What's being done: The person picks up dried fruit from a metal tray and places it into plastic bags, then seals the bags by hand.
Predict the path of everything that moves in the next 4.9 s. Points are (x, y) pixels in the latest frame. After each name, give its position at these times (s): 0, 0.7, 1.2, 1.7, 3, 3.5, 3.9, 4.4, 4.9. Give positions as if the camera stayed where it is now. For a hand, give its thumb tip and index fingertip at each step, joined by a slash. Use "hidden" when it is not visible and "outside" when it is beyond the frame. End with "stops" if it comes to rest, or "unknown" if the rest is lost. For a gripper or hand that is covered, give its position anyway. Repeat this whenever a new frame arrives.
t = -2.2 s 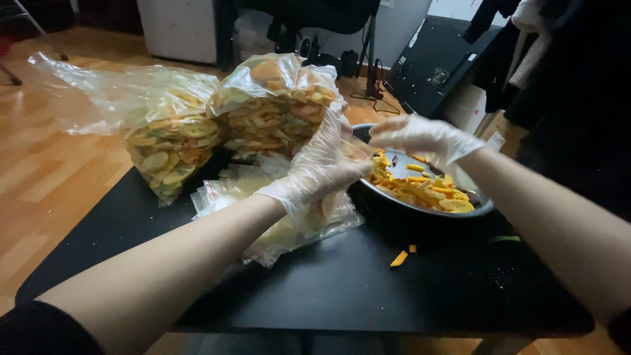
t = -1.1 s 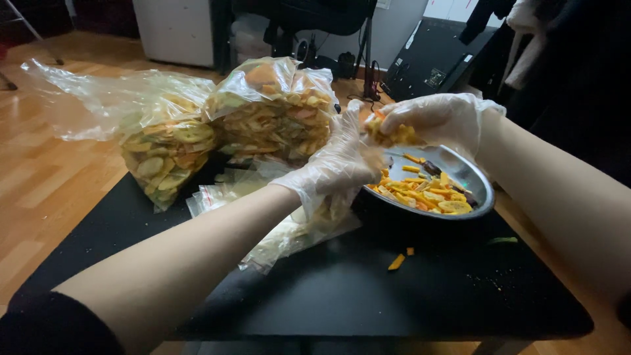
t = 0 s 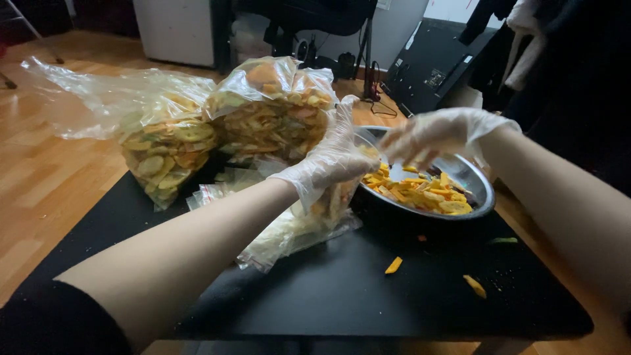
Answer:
clear zip bag of dried fruit: (338, 189) (345, 195) (346, 195) (351, 191) (355, 179) (360, 162) (354, 170) (331, 183) (330, 187)
handful of dried fruit pieces: hidden (401, 147) (391, 147) (380, 145) hidden hidden hidden hidden hidden
left hand: (371, 110)/(352, 116) (378, 140)/(347, 120) (383, 160)/(352, 118) (384, 171)/(361, 112) (394, 169)/(369, 125) (370, 193)/(358, 154) (355, 183)/(349, 179) (332, 180)/(327, 182) (334, 174)/(333, 177)
right hand: (389, 162)/(380, 146) (383, 159)/(379, 135) (369, 151)/(363, 140) (371, 132)/(360, 134) (386, 138)/(383, 141) (385, 129)/(380, 130) (381, 128)/(378, 129) (355, 141)/(352, 146) (352, 150)/(350, 154)

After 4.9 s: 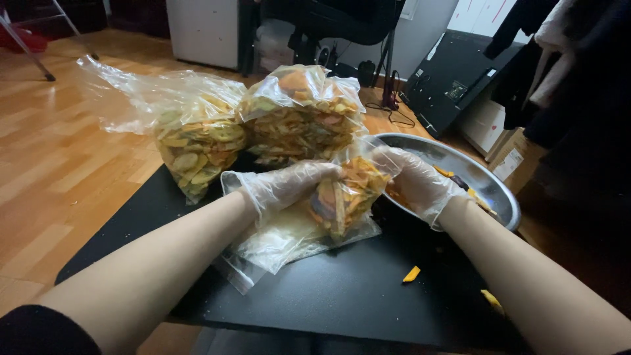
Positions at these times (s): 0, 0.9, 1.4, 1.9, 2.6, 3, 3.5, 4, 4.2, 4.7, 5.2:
clear zip bag of dried fruit: (349, 191) (348, 201) (342, 197) (341, 196) (342, 197) (338, 198) (332, 197) stops
left hand: (355, 178)/(353, 182) (359, 149)/(352, 148) (336, 145)/(335, 145) (331, 146)/(327, 148) (352, 147)/(347, 162) (350, 155)/(339, 157) (322, 152)/(319, 152) (322, 152)/(322, 155) (322, 147)/(324, 150) (315, 149)/(312, 151) (309, 155)/(303, 150)
right hand: (372, 156)/(370, 160) (376, 156)/(373, 164) (365, 161)/(366, 165) (369, 164)/(373, 163) (367, 163)/(369, 163) (346, 153)/(353, 157) (352, 153)/(354, 159) (347, 147)/(346, 155) (348, 149)/(347, 154) stops

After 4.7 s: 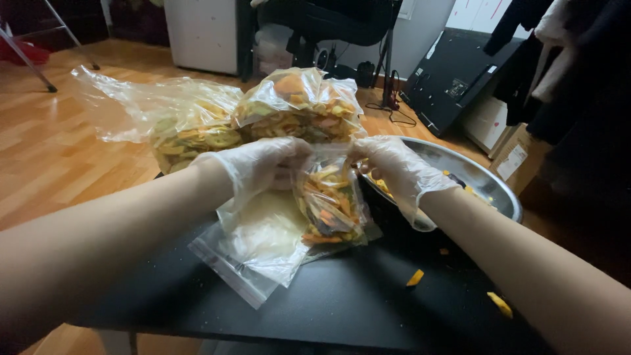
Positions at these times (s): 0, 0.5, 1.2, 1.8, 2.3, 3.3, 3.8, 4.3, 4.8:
clear zip bag of dried fruit: (328, 198) (330, 198) (331, 200) (333, 201) (333, 202) (337, 171) (333, 175) (348, 118) (340, 57)
left hand: (313, 153)/(310, 155) (307, 158)/(301, 153) (315, 161)/(315, 163) (323, 156)/(320, 159) (325, 157)/(319, 161) (333, 159)/(329, 169) (328, 153)/(320, 158) (352, 109)/(361, 106) (355, 197)/(346, 173)
right hand: (349, 152)/(346, 158) (346, 155)/(346, 160) (341, 151)/(345, 160) (334, 153)/(339, 158) (331, 156)/(335, 161) (358, 161)/(364, 158) (356, 171)/(363, 163) (386, 118)/(354, 137) (347, 48)/(331, 44)

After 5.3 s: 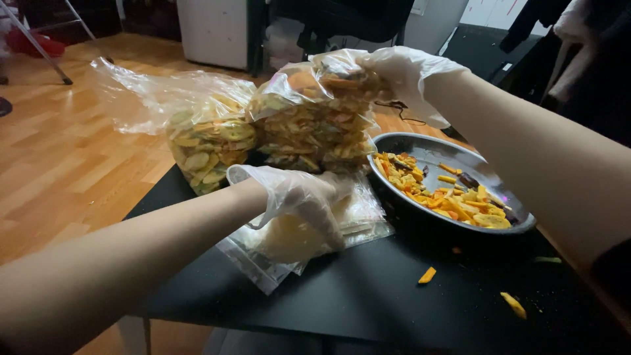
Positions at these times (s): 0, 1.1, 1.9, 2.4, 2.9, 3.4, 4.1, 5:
clear zip bag with red seal line: (270, 247) (270, 247) (270, 247) (290, 258) (337, 192) (330, 188) (326, 200) (327, 203)
left hand: (343, 249)/(345, 201) (338, 226)/(348, 195) (304, 184)/(316, 172) (310, 221)/(307, 198) (308, 171)/(315, 168) (294, 174)/(290, 146) (351, 166)/(343, 166) (352, 170)/(346, 163)
right hand: (354, 60)/(356, 71) (386, 66)/(379, 72) (368, 176)/(372, 167) (334, 204)/(332, 190) (340, 159)/(337, 164) (354, 161)/(362, 164) (342, 156)/(347, 165) (342, 153)/(347, 163)

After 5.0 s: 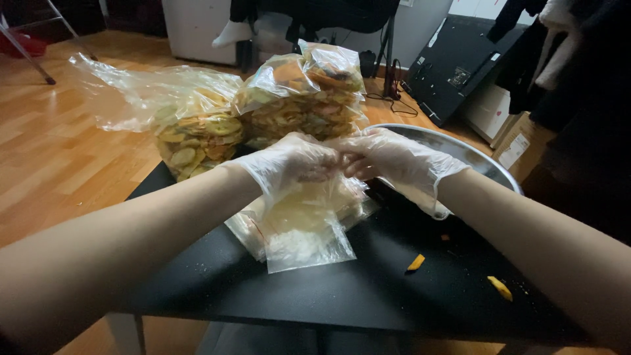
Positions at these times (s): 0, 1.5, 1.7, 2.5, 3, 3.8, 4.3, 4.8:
clear zip bag with red seal line: (315, 197) (342, 167) (351, 166) (346, 150) (322, 166) (306, 167) (281, 152) (325, 165)
left hand: (341, 163)/(335, 157) (321, 181)/(322, 127) (358, 212)/(351, 128) (379, 120)/(383, 128) (366, 190)/(357, 144) (360, 188)/(370, 147) (353, 187)/(347, 151) (360, 134)/(381, 141)
right hand: (331, 147)/(336, 157) (369, 151)/(363, 144) (357, 148)/(346, 147) (348, 100)/(349, 135) (371, 91)/(345, 131) (363, 97)/(323, 133) (364, 98)/(338, 130) (383, 109)/(357, 142)

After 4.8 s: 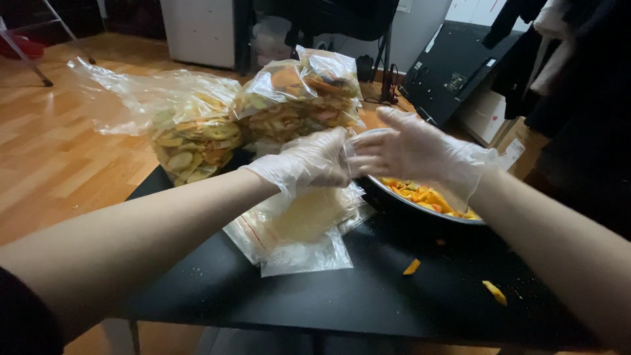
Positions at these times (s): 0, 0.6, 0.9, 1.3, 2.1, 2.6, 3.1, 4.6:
clear zip bag with red seal line: (320, 168) (329, 186) (329, 186) (328, 196) (329, 197) (324, 195) (329, 192) (325, 189)
handful of dried fruit pieces: hidden (386, 166) (395, 159) (398, 136) hidden hidden hidden hidden
handful of dried fruit pieces: hidden hidden hidden hidden hidden (386, 166) (400, 143) hidden
left hand: (355, 137)/(376, 145) (383, 197)/(368, 168) (380, 190)/(360, 163) (386, 162)/(370, 147) (381, 174)/(370, 147) (365, 174)/(355, 147) (375, 167)/(365, 141) (368, 121)/(367, 128)
right hand: (378, 113)/(353, 145) (374, 174)/(377, 159) (386, 173)/(386, 156) (388, 158)/(379, 147) (382, 117)/(376, 129) (368, 186)/(369, 154) (399, 164)/(388, 149) (377, 193)/(374, 170)

